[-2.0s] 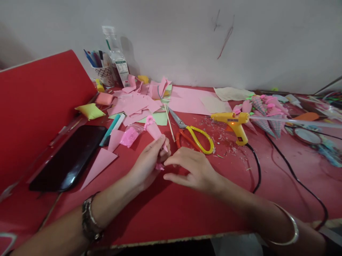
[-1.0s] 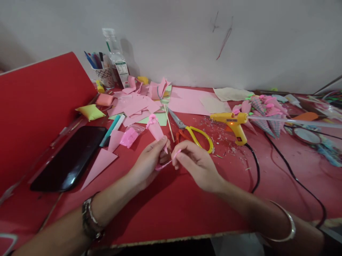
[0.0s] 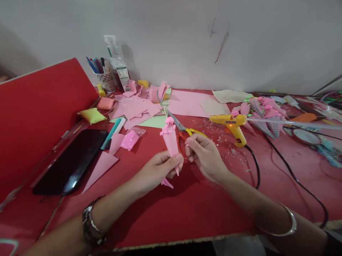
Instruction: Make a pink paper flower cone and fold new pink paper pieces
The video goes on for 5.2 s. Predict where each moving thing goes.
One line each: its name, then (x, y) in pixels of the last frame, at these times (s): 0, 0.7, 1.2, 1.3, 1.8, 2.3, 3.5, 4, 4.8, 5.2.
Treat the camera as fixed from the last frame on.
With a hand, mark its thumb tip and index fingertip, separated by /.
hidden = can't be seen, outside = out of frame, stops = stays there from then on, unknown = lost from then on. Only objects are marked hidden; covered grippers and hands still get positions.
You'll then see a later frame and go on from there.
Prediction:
pink paper cone with clay flower topping: (170, 141) (178, 148) (184, 154) (184, 153) (186, 153) (182, 151) (172, 146) (175, 145) (179, 148) (179, 148)
small lump of pink clay: (167, 183) (168, 189) (168, 197) (168, 195) (169, 193) hidden hidden hidden hidden hidden
left hand: (186, 155)/(177, 172) (193, 164)/(181, 182) (193, 174)/(179, 200) (192, 172)/(179, 198) (193, 171)/(180, 197) (186, 168)/(183, 190) (182, 161)/(180, 183) (183, 162)/(180, 182) (185, 164)/(178, 181) (186, 165)/(178, 181)
right hand: (186, 139)/(190, 149) (177, 150)/(174, 149) (188, 165)/(175, 158) (189, 167)/(175, 158) (189, 167)/(176, 161) (183, 164)/(171, 159) (185, 140)/(182, 136) (200, 131)/(198, 132) (188, 144)/(185, 146) (187, 144)/(189, 143)

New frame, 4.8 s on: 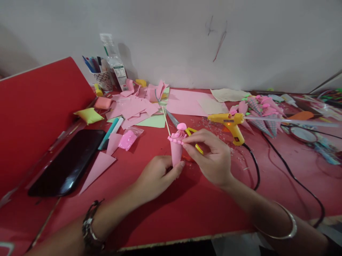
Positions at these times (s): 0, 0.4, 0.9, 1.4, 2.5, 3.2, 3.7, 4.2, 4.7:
pink paper cone with clay flower topping: (177, 147) (177, 147) (177, 148) (154, 128) (154, 128) (158, 129) (161, 130) (168, 136) (174, 145)
small lump of pink clay: hidden hidden hidden (159, 169) (157, 169) (159, 173) (160, 174) (163, 180) (164, 189)
left hand: (183, 163)/(176, 180) (183, 164)/(176, 180) (183, 165)/(175, 181) (167, 138)/(161, 158) (165, 138)/(160, 157) (168, 141)/(163, 162) (172, 143)/(165, 164) (179, 149)/(170, 171) (186, 161)/(179, 183)
right hand: (185, 143)/(182, 145) (185, 143)/(186, 142) (186, 142)/(189, 142) (167, 170)/(171, 165) (173, 153)/(175, 153) (178, 143)/(177, 139) (181, 140)/(176, 138) (179, 142)/(172, 140) (176, 150)/(169, 149)

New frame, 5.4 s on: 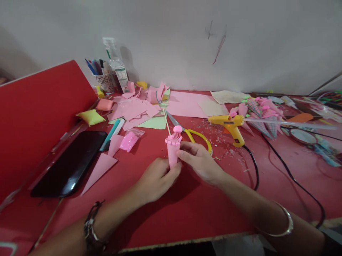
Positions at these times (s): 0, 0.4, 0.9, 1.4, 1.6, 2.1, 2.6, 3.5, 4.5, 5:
pink paper cone with clay flower topping: (173, 149) (173, 148) (168, 143) (169, 144) (171, 146) (175, 150) (176, 151) (156, 135) (149, 137) (146, 136)
left hand: (180, 164)/(174, 183) (183, 163)/(174, 181) (177, 159)/(170, 178) (178, 159)/(172, 182) (179, 160)/(172, 183) (180, 167)/(171, 181) (181, 168)/(170, 179) (170, 149)/(168, 166) (162, 142)/(162, 155) (161, 142)/(161, 154)
right hand: (174, 154)/(168, 150) (174, 156)/(169, 151) (176, 151)/(170, 144) (185, 147)/(183, 147) (185, 154)/(178, 154) (183, 150)/(179, 151) (181, 152)/(181, 155) (177, 162)/(180, 160) (160, 178)/(161, 182) (168, 166)/(164, 167)

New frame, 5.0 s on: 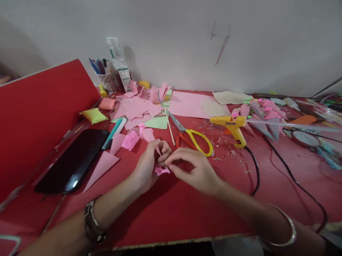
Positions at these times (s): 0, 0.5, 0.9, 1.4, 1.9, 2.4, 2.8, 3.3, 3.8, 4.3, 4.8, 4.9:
pink paper cone with clay flower topping: (149, 135) (146, 135) (157, 137) (168, 144) (170, 145) (171, 145) (172, 145) (173, 147) (177, 150) stops
small lump of pink clay: (161, 171) (159, 168) (163, 178) (168, 186) hidden hidden hidden hidden hidden hidden hidden hidden
left hand: (163, 141)/(163, 154) (162, 140)/(163, 151) (172, 150)/(171, 163) (183, 159)/(179, 176) (186, 162)/(180, 178) (184, 163)/(179, 178) (183, 163)/(178, 178) (184, 163)/(178, 177) (186, 167)/(178, 179) (187, 168)/(185, 181) stops
right hand: (170, 165)/(166, 166) (166, 169)/(160, 172) (187, 141)/(182, 136) (185, 143)/(188, 142) (191, 140)/(189, 144) (191, 137)/(186, 138) (190, 138)/(189, 132) (190, 141)/(187, 135) (185, 149)/(185, 149) (184, 153)/(184, 152) (184, 150)/(184, 149) (184, 150)/(183, 148)

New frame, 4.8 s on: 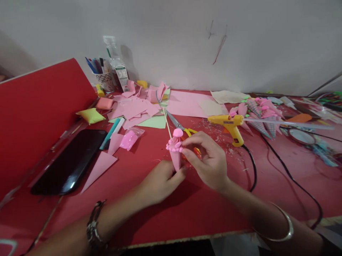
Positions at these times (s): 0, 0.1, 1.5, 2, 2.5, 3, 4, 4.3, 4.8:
pink paper cone with clay flower topping: (175, 151) (175, 151) (138, 133) (139, 136) (141, 135) (151, 137) (169, 147) (173, 150) (175, 151)
small lump of pink clay: hidden hidden (159, 166) (162, 162) (162, 163) (162, 173) hidden hidden hidden
left hand: (185, 168)/(183, 179) (184, 169)/(183, 179) (162, 141)/(161, 156) (160, 141)/(163, 154) (165, 143)/(166, 156) (170, 148)/(170, 163) (184, 165)/(182, 182) (186, 168)/(183, 184) (186, 170)/(182, 185)
right hand: (182, 149)/(182, 148) (182, 149)/(182, 147) (181, 149)/(180, 146) (166, 166)/(165, 165) (167, 163)/(165, 167) (181, 141)/(182, 143) (192, 136)/(185, 128) (187, 142)/(182, 139) (185, 145)/(180, 144)

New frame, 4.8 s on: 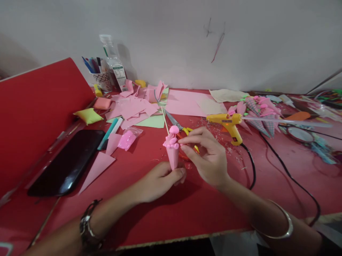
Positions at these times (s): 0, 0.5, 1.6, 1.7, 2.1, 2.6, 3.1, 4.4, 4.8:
pink paper cone with clay flower topping: (173, 150) (172, 151) (165, 135) (154, 138) (138, 134) (133, 136) (136, 134) (170, 150) (169, 149)
small lump of pink clay: hidden hidden (165, 181) (164, 180) (159, 168) (158, 165) (160, 170) hidden hidden
left hand: (184, 170)/(181, 185) (184, 170)/(181, 185) (176, 155)/(176, 175) (174, 154)/(175, 173) (161, 142)/(166, 155) (159, 140)/(164, 151) (161, 142)/(168, 156) (184, 170)/(185, 190) (183, 170)/(184, 189)
right hand: (182, 145)/(178, 144) (183, 145)/(173, 141) (185, 143)/(178, 136) (183, 145)/(175, 143) (163, 170)/(167, 170) (164, 166)/(161, 167) (177, 146)/(177, 151) (181, 139)/(183, 139) (181, 143)/(175, 138)

